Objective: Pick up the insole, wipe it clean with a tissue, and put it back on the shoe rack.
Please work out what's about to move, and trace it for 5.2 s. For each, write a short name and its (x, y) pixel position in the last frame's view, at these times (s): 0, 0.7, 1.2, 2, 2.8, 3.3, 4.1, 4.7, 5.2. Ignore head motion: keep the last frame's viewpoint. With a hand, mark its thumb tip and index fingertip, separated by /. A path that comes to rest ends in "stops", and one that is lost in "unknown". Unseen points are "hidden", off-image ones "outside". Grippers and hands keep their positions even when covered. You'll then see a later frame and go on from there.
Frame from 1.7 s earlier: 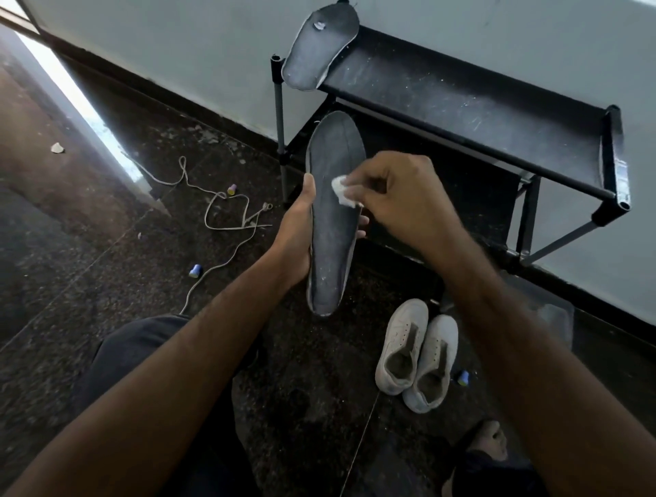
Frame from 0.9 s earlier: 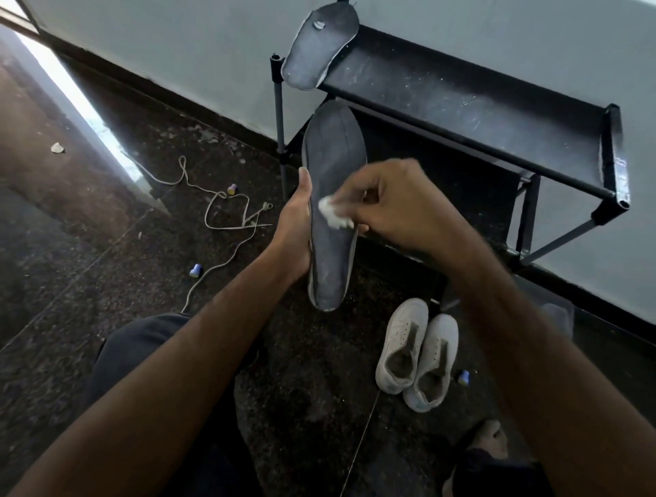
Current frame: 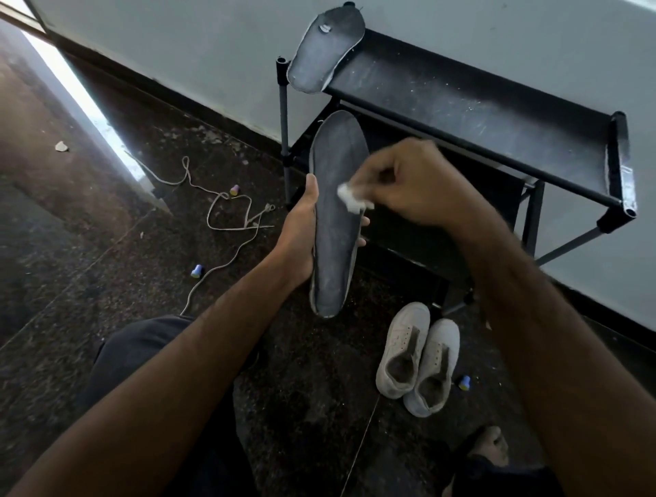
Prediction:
dark grey insole: (335, 210) (321, 219) (332, 209) (345, 187) (338, 186) (342, 183) (352, 183) (351, 183) (343, 183)
crumpled white tissue: (353, 199) (339, 246) (333, 281) (341, 293) (340, 270) (359, 319) (363, 216) (367, 211) (355, 226)
left hand: (308, 176)/(351, 197) (310, 184)/(347, 202) (306, 180)/(342, 198) (313, 177)/(366, 198) (317, 182)/(358, 206) (319, 182)/(360, 204) (333, 185)/(362, 203) (328, 184)/(365, 201) (319, 183)/(366, 200)
right hand: (355, 188)/(351, 185) (333, 227)/(325, 234) (339, 265)/(330, 268) (341, 278)/(335, 280) (346, 272)/(341, 276) (354, 296)/(346, 298) (369, 205)/(364, 204) (373, 209)/(371, 207) (363, 229)/(359, 222)

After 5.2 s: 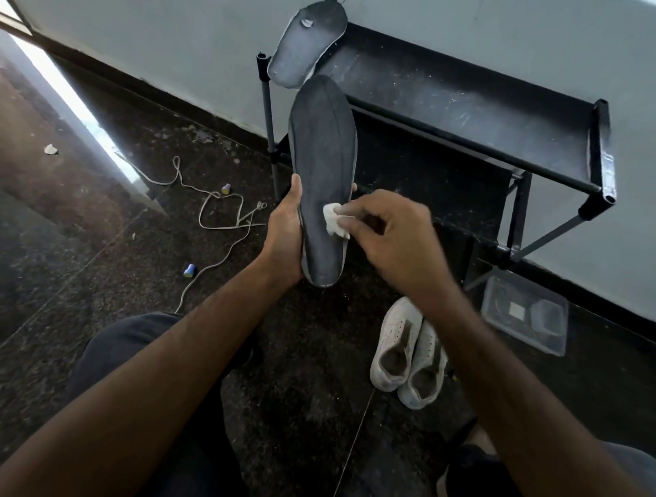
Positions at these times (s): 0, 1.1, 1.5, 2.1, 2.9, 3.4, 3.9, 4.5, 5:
dark grey insole: (324, 177) (340, 231) (336, 232) (339, 233) (331, 230) (331, 240) (343, 226) (364, 107) (358, 55)
crumpled white tissue: (334, 219) (402, 135) (331, 200) (348, 142) (335, 200) (336, 219) (386, 189) (409, 69) (391, 50)
left hand: (299, 177)/(348, 193) (317, 184)/(357, 206) (315, 183)/(361, 211) (323, 184)/(369, 217) (315, 181)/(354, 208) (320, 184)/(355, 208) (340, 208)/(341, 191) (357, 87)/(356, 79) (347, 46)/(349, 19)
right hand: (342, 222)/(338, 215) (410, 131)/(413, 136) (337, 202)/(342, 206) (358, 142)/(358, 149) (343, 198)/(348, 207) (346, 214)/(350, 226) (393, 186)/(394, 185) (425, 63)/(427, 64) (404, 36)/(400, 44)

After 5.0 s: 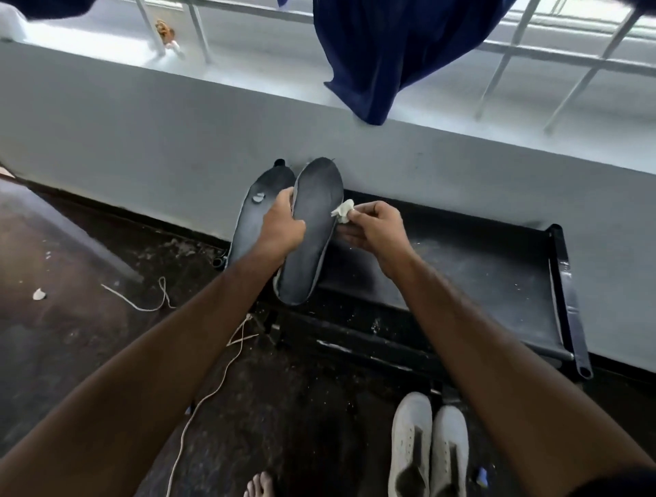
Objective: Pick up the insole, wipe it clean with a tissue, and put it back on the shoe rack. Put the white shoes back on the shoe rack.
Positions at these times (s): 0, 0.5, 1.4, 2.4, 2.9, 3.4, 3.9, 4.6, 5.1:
crumpled white tissue: (343, 211) (356, 219) outside (560, 387) stops
white sneaker: (411, 447) (411, 447) (411, 447) (411, 447) (411, 447) (411, 447) (406, 434) outside outside
left hand: (300, 225)/(298, 195) (288, 219)/(292, 181) outside (559, 395)/(556, 382) (493, 445)/(495, 425) (399, 470)/(399, 448) (410, 471)/(396, 459) outside outside/(617, 436)
right hand: (351, 214)/(350, 215) (365, 219)/(365, 218) outside (597, 405)/(586, 403) (584, 474)/(579, 464) outside (419, 483)/(427, 467) outside outside

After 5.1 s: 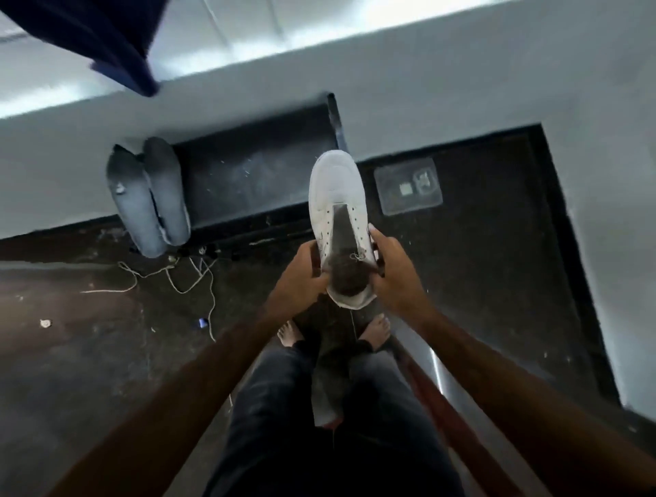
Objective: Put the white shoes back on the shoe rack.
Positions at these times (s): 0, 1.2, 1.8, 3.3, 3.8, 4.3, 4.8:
white sneaker: (341, 227) (227, 161) hidden (243, 146) (232, 164) (237, 166) (254, 165)
white sneaker: (370, 267) (370, 267) (370, 267) (367, 135) (300, 145) (303, 145) (293, 144)
left hand: (337, 269)/(322, 241) (228, 210)/(234, 213) (355, 274)/(357, 274) (259, 179)/(264, 165) (237, 185)/(210, 176) (235, 194)/(222, 182) (241, 196)/(229, 173)
right hand: (366, 268)/(370, 228) (263, 183)/(265, 163) (398, 285)/(397, 280) (365, 194)/(374, 160) (310, 172)/(342, 160) (315, 181)/(329, 165) (320, 173)/(321, 145)

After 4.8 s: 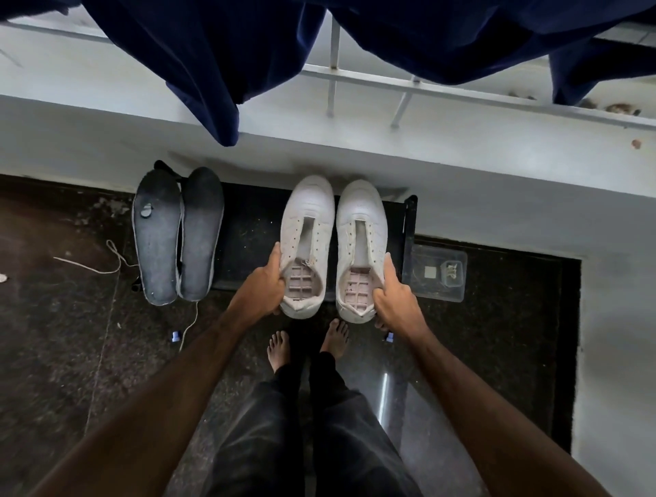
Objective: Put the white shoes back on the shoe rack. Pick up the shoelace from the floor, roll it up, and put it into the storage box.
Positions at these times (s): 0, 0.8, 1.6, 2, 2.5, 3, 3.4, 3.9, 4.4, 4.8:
white sneaker: (306, 246) (309, 244) (302, 266) stops
white sneaker: (361, 250) (358, 247) (336, 301) stops
white shoelace: (189, 328) (189, 328) (189, 328) (189, 328) (189, 328) (191, 338) (192, 350) (101, 419) (97, 404) (126, 441)
left hand: (280, 276)/(275, 242) (292, 270)/(280, 242) (166, 375)/(146, 345) (87, 493)/(80, 477) (166, 439)/(156, 436) (184, 420)/(177, 420) (162, 438)/(159, 435) outside outside unknown
right hand: (377, 287)/(387, 252) (369, 287)/(380, 252) (197, 344)/(188, 298) (132, 423)/(111, 399) (172, 394)/(162, 391) (184, 388)/(182, 387) (169, 397)/(169, 404) (32, 485)/(43, 471) outside unknown

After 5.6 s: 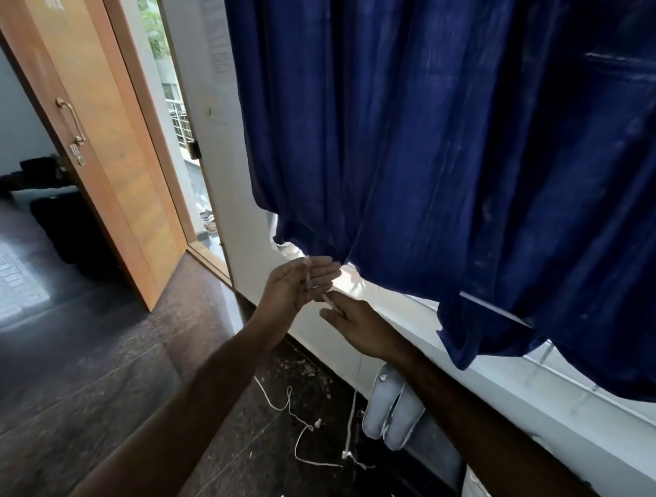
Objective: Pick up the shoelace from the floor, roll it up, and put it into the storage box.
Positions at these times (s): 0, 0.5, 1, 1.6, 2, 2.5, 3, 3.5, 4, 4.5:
white shoelace: (356, 389) (346, 371) (383, 322) (334, 317) (343, 302) (337, 303) (350, 302) (336, 296) (352, 310) (340, 298)
left hand: (308, 260)/(330, 263) (306, 268)/(320, 264) (332, 293)/(350, 298) (328, 282)/(346, 282) (338, 299)/(355, 307) (331, 283)/(350, 284) (347, 308)/(361, 319) (329, 282)/(348, 282) (349, 309)/(363, 323) (335, 285)/(353, 282)
right hand: (322, 306)/(315, 300) (311, 310)/(307, 330) (352, 258)/(351, 272) (342, 333)/(333, 343) (354, 280)/(354, 293) (347, 322)/(340, 340) (364, 271)/(360, 289) (341, 332)/(336, 351) (361, 282)/(363, 300) (346, 334)/(340, 351)

